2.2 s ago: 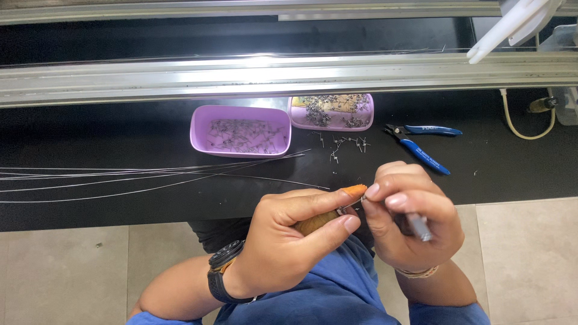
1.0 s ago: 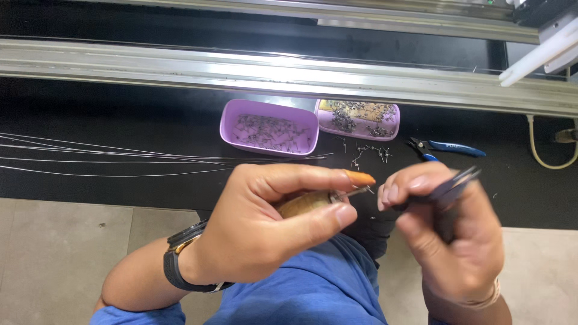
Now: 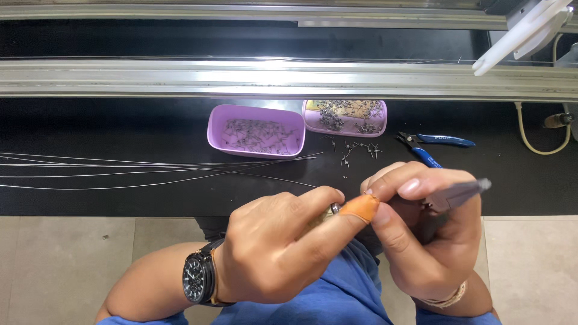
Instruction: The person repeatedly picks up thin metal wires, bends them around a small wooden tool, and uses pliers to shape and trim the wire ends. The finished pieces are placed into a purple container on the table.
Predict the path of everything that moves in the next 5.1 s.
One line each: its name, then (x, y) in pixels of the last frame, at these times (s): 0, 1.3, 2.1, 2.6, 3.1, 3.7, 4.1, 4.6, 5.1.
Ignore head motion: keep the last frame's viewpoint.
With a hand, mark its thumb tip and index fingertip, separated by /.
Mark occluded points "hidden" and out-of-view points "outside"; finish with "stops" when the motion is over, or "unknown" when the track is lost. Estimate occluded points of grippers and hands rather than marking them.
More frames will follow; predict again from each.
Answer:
wooden-handled mandrel tool: (322, 217) (273, 201) (277, 213) (288, 205) (280, 206) (268, 199) (279, 210) (261, 229) (273, 260)
black-handled flat-nose pliers: (437, 204) (381, 221) (391, 222) (367, 218) (369, 224) (361, 217) (384, 233) (397, 224) (366, 244)
small coiled wire piece: (372, 199) (340, 182) (324, 189) (342, 171) (344, 182) (334, 177) (347, 202) (283, 232) (290, 262)
left hand: (330, 226)/(365, 210) (316, 213)/(323, 182) (322, 202)/(323, 180) (289, 228)/(332, 190) (326, 211)/(331, 156) (315, 202)/(323, 177) (331, 217)/(335, 200) (288, 243)/(283, 221) (284, 273)/(285, 249)
right hand: (380, 211)/(412, 194) (399, 245)/(366, 188) (389, 253)/(389, 183) (361, 239)/(373, 187) (373, 241)/(370, 190) (366, 240)/(357, 183) (391, 254)/(367, 200) (396, 248)/(378, 226) (349, 246)/(333, 249)

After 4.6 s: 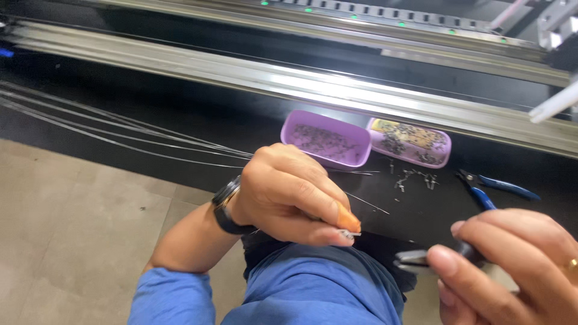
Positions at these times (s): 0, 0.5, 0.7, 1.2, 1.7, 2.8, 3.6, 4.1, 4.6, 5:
wooden-handled mandrel tool: (327, 226) (330, 257) (332, 260) (292, 153) (324, 177) (378, 214) (372, 202) (366, 188) (371, 194) (363, 200)
black-handled flat-nose pliers: (456, 256) (418, 269) (416, 277) (468, 200) (420, 186) (488, 221) (471, 231) (452, 233) (446, 230) (475, 259)
small coiled wire piece: (348, 234) (340, 266) (340, 268) (316, 134) hidden hidden hidden hidden hidden hidden
small coiled wire piece: hidden hidden hidden hidden hidden (452, 189) (434, 187) (430, 176) (434, 185) (436, 201)
left hand: (351, 246)/(350, 223) (339, 273)/(344, 251) (338, 272)/(347, 252) (306, 137)/(316, 125) (344, 165)/(351, 147) (413, 226)/(425, 192) (411, 214)/(420, 188) (411, 201)/(432, 171) (419, 207)/(431, 175) (408, 221)/(424, 195)
right hand: (449, 280)/(436, 253) (397, 266)/(382, 265) (398, 264)/(377, 265) (454, 198)/(453, 184) (423, 195)/(418, 174) (456, 198)/(473, 192) (462, 258)/(457, 218) (437, 244)/(473, 200) (431, 234)/(468, 204) (478, 295)/(475, 218)

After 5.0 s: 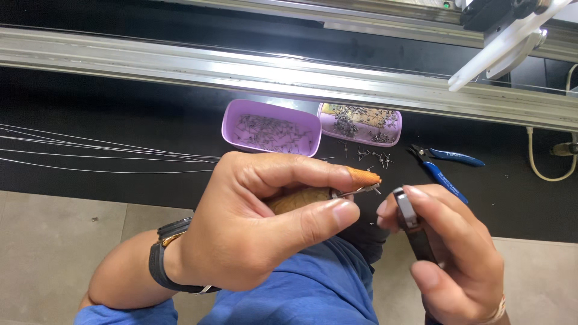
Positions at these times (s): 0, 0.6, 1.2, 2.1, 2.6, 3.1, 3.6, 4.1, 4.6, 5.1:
wooden-handled mandrel tool: (303, 198) (301, 204) (319, 196) (301, 201) (296, 210) (272, 213) (278, 258) (274, 253) (288, 165) (283, 168)
black-handled flat-nose pliers: (415, 233) (400, 229) (382, 219) (390, 233) (395, 246) (414, 238) (369, 245) (368, 246) (382, 197) (371, 199)
small coiled wire piece: (371, 188) (373, 189) (369, 172) (364, 187) (364, 216) (312, 214) (290, 262) (297, 261) (340, 156) (336, 158)
left hand: (347, 213)/(360, 184) (350, 216)/(363, 186) (344, 204)/(361, 188) (346, 214)/(358, 183) (351, 226)/(348, 209) (320, 222)/(313, 205) (286, 266)/(292, 244) (293, 273)/(297, 248) (331, 175)/(340, 153) (327, 172)/(335, 158)
right hand: (420, 266)/(413, 194) (400, 251)/(393, 194) (368, 229)/(393, 187) (388, 255)/(386, 197) (397, 265)/(373, 214) (407, 248)/(400, 210) (348, 252)/(335, 251) (345, 242)/(333, 246) (378, 219)/(371, 162) (373, 218)/(363, 168)

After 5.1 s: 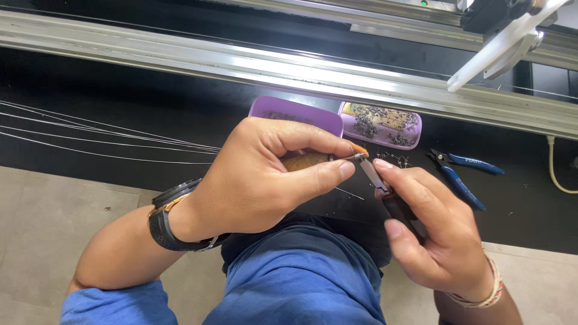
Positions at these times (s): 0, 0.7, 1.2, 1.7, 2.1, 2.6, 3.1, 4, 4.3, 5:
wooden-handled mandrel tool: (305, 161) (282, 151) (348, 216) (363, 226) (331, 189) (328, 188) (326, 190) (343, 191) (347, 193) (325, 188)
black-handled flat-nose pliers: (391, 200) (402, 181) (467, 227) (462, 262) (428, 218) (404, 217) (418, 229) (404, 223) (401, 225) (409, 230)
small coiled wire piece: hidden hidden (419, 200) (413, 213) (391, 177) (391, 178) (392, 183) (394, 170) (394, 173) (389, 179)
left hand: (349, 168)/(359, 155) (300, 147)/(307, 111) (383, 226)/(397, 192) (400, 228)/(412, 210) (373, 200)/(384, 173) (374, 202)/(385, 169) (372, 204)/(383, 180) (352, 209)/(385, 184) (354, 215)/(389, 187) (373, 200)/(386, 174)
right hand: (391, 220)/(385, 168) (403, 182)/(391, 170) (423, 209)/(448, 207) (417, 224)/(443, 236) (420, 241)/(435, 177) (396, 230)/(416, 189) (419, 257)/(416, 195) (397, 241)/(418, 193) (392, 242)/(412, 193) (408, 251)/(410, 195)

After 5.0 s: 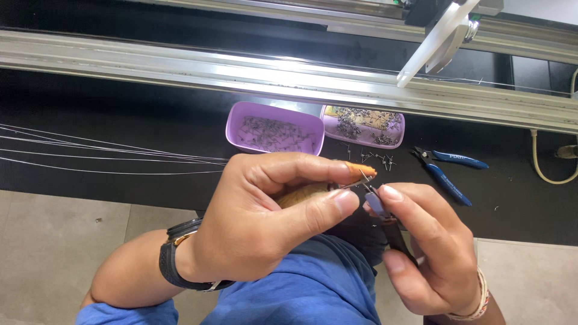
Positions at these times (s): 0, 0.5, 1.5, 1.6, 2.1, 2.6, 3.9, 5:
wooden-handled mandrel tool: (303, 194) (300, 202) (278, 259) (280, 262) (276, 254) (282, 174) (277, 167) (359, 192)
black-handled flat-nose pliers: (391, 228) (396, 237) (367, 249) (365, 249) (365, 250) (380, 207) (387, 161) (420, 174)
small coiled wire piece: (366, 181) (366, 203) (291, 261) (293, 265) (296, 262) (331, 163) hidden hidden
left hand: (351, 203)/(363, 176) (352, 207)/(356, 199) (289, 269)/(293, 247) (288, 270)/(295, 249) (291, 271)/(298, 251) (327, 182)/(332, 161) (297, 158)/(302, 127) (372, 201)/(400, 187)
right hand: (392, 250)/(390, 194) (401, 261)/(381, 208) (365, 261)/(339, 252) (355, 252)/(335, 254) (354, 254)/(333, 248) (380, 231)/(376, 174) (384, 166)/(382, 149) (405, 184)/(405, 158)

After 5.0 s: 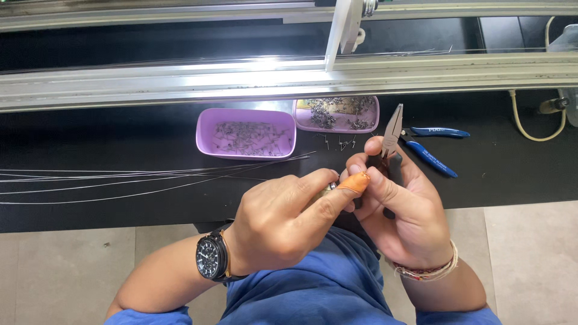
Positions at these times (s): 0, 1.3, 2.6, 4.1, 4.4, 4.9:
wooden-handled mandrel tool: (322, 193) (265, 194) (277, 195) (266, 204) (245, 232) (241, 249)
black-handled flat-nose pliers: (386, 162) (368, 210) (357, 212) (398, 218) (392, 225) (356, 238)
small coiled wire piece: (365, 174) (331, 174) (330, 165) (318, 191) (272, 243) (277, 260)
left hand: (337, 200)/(361, 182) (309, 203)/(314, 175) (287, 214)/(316, 186) (319, 220)/(314, 187) (281, 252)/(277, 229) (270, 277)/(272, 251)
right hand: (372, 175)/(369, 149) (382, 236)/(356, 179) (353, 231)/(359, 181) (395, 249)/(388, 184) (384, 247)/(372, 221) (355, 246)/(322, 243)

